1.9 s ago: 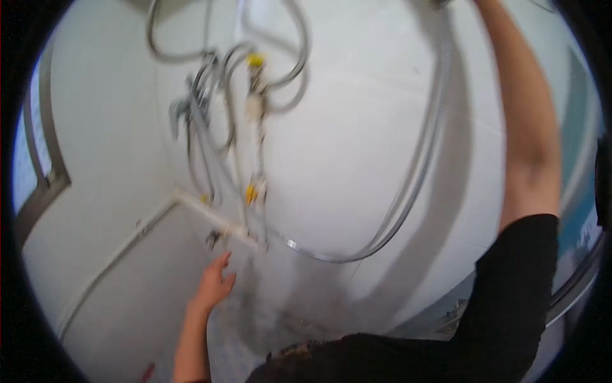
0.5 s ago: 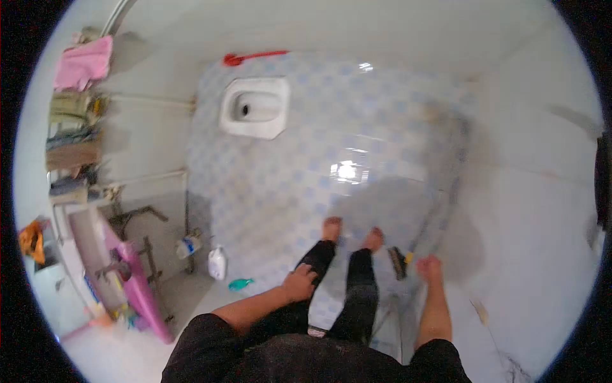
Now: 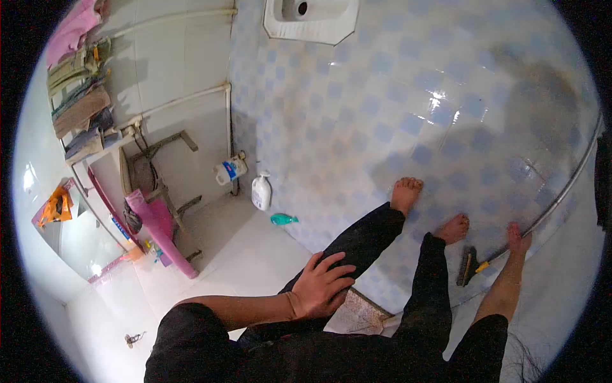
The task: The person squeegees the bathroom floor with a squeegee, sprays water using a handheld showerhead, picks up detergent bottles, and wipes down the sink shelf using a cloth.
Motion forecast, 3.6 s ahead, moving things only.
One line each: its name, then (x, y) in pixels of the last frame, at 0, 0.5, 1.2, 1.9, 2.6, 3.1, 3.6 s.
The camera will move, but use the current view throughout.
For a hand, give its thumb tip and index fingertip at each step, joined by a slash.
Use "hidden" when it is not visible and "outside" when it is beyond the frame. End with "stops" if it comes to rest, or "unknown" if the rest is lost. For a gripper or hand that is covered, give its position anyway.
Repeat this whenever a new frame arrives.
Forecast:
long-handled floor squeegee: (545, 216) (524, 122) (119, 301) (184, 299) (158, 216) (186, 290) (119, 191)
left hand: (343, 294)/(352, 279) (322, 302)/(327, 293) (287, 350)/(291, 345) (291, 356)/(297, 355) (272, 344)/(275, 341) (252, 344)/(257, 341) (239, 332)/(244, 328)
right hand: (528, 231)/(517, 226) (534, 200)/(527, 196) (126, 330)/(131, 339) (185, 306)/(185, 309) (149, 242)/(150, 243) (189, 294)/(189, 294) (95, 223)/(93, 217)

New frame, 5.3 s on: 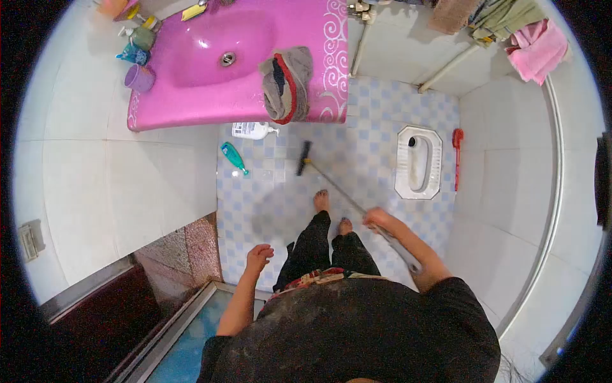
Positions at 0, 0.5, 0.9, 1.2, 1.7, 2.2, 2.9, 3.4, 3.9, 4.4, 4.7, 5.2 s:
long-handled floor squeegee: (354, 204) (400, 187) (350, 131) (413, 120) (461, 187) (376, 131) (451, 194) (387, 185) (432, 208) (454, 132) (472, 138) (489, 132)
left hand: (269, 250)/(270, 247) (278, 238)/(278, 237) (305, 241)/(304, 239) (338, 219)/(335, 218) (350, 201)/(346, 199) (324, 223)/(323, 223) (331, 205)/(328, 204) (279, 249)/(278, 241) (293, 221)/(293, 218) (322, 210)/(321, 209) (365, 193)/(361, 193) (362, 192)/(358, 191)
right hand: (364, 219)/(366, 223) (409, 209)/(412, 210) (358, 143)/(361, 144) (417, 138)/(421, 137) (464, 206)/(462, 205) (380, 146)/(382, 147) (457, 213)/(455, 213) (390, 204)/(392, 207) (433, 222)/(435, 226) (452, 145)/(455, 151) (472, 148)/(475, 157) (488, 138)/(490, 144)

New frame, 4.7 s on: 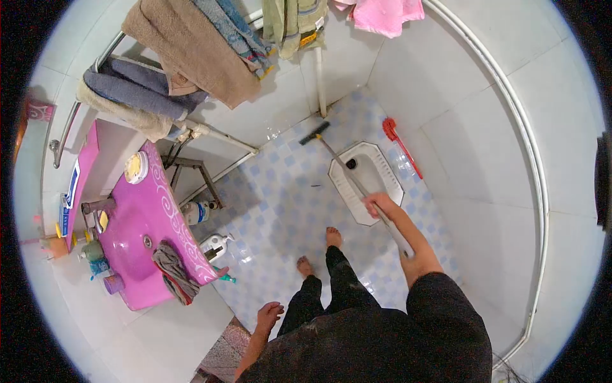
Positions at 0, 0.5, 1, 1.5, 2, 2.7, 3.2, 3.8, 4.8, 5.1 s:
long-handled floor squeegee: (359, 187) (387, 148) (421, 202) (421, 216) (406, 224) (347, 245) (350, 220) (408, 287) (394, 283) (405, 302)
left hand: (278, 307)/(278, 305) (280, 303)/(279, 300) (291, 289)/(290, 285) (280, 303)/(280, 299) (281, 296)/(280, 292) (261, 309)/(262, 305) (268, 321)/(267, 316) (267, 299)/(268, 296) (265, 313)/(267, 310) (258, 315)/(258, 311)
right hand: (365, 198)/(373, 207) (389, 156)/(396, 162) (426, 219)/(421, 220) (425, 233)/(426, 237) (403, 243)/(405, 241) (354, 261)/(358, 259) (353, 231)/(358, 232) (404, 303)/(405, 305) (386, 289)/(392, 292) (407, 317)/(405, 319)

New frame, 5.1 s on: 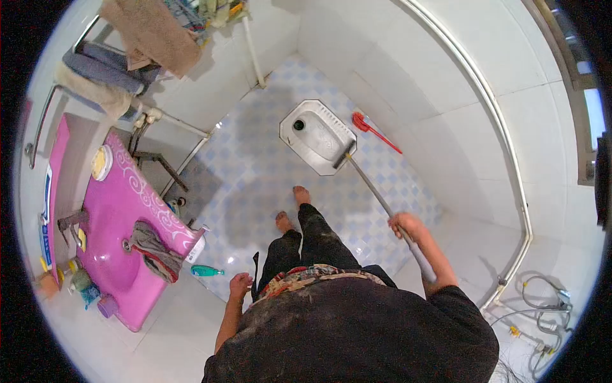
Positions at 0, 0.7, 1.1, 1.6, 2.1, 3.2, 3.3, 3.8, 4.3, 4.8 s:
long-handled floor squeegee: (385, 208) (318, 221) (276, 190) (295, 159) (310, 193) (258, 266) (275, 261) (284, 211) (250, 173) (193, 142)
left hand: (249, 278)/(248, 274) (239, 291)/(239, 288) (247, 301)/(248, 299) (283, 274)/(282, 273) (304, 285)/(303, 282) (339, 330)/(337, 328) (335, 326)/(334, 323) (328, 318)/(326, 316) (296, 298)/(295, 295) (307, 302)/(304, 299)
right hand: (394, 223)/(394, 226) (325, 222)/(327, 228) (290, 198)/(293, 198) (317, 167)/(322, 169) (346, 183)/(353, 183) (277, 239)/(280, 241) (299, 228)/(302, 230) (314, 192)/(318, 193) (277, 164)/(289, 163) (183, 117)/(188, 127)

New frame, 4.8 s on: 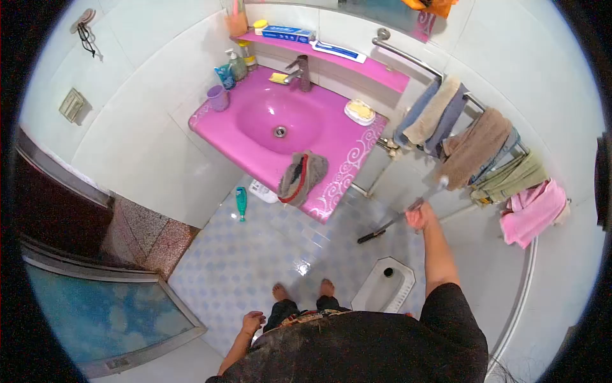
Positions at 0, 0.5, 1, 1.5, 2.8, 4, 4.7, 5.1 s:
long-handled floor squeegee: (404, 213) (464, 210) stops
white pump bottle: (264, 191) (264, 191) (264, 191) (264, 191) (242, 178) (214, 193) stops
white detergent jug with blue label: (291, 168) (291, 168) (291, 168) (291, 168) (291, 168) (291, 165) (233, 170) (234, 173)
left hand: (261, 317)/(262, 314) (233, 312)/(234, 310) (223, 273)/(224, 273) (244, 244)/(245, 245) (257, 231)/(257, 230) (257, 229)/(259, 227) stops
right hand: (417, 198)/(411, 204) (348, 251)/(349, 253) (278, 244)/(281, 245) (273, 220)/(274, 220) (240, 173)/(245, 175) (296, 157)/(298, 157) (235, 166)/(235, 164) (247, 198)/(245, 193)

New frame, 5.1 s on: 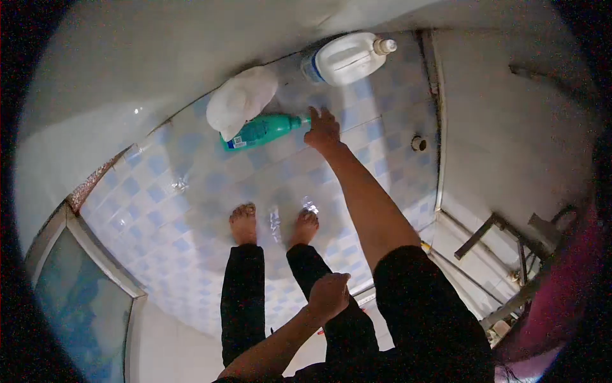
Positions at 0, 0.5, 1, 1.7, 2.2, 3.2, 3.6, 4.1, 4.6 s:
green pump bottle: (262, 130) (268, 164) (256, 138) (256, 138) (256, 138) (256, 138) hidden hidden hidden
gray cloth with red trim: (505, 364) (505, 364) (505, 364) (505, 364) (505, 364) (513, 369) (526, 354) (501, 308) (544, 306)
cream and blue towels: (538, 317) (538, 317) (538, 317) (538, 317) (538, 317) (537, 325) (529, 349) (535, 337) (532, 335)
left hand: (346, 288)/(347, 278) (342, 287)/(345, 280) (345, 290)/(346, 283) outside/(267, 380) outside (513, 379)/(515, 380) unknown
right hand: (313, 127)/(315, 108) (273, 184)/(274, 187) (285, 182)/(282, 163) unknown

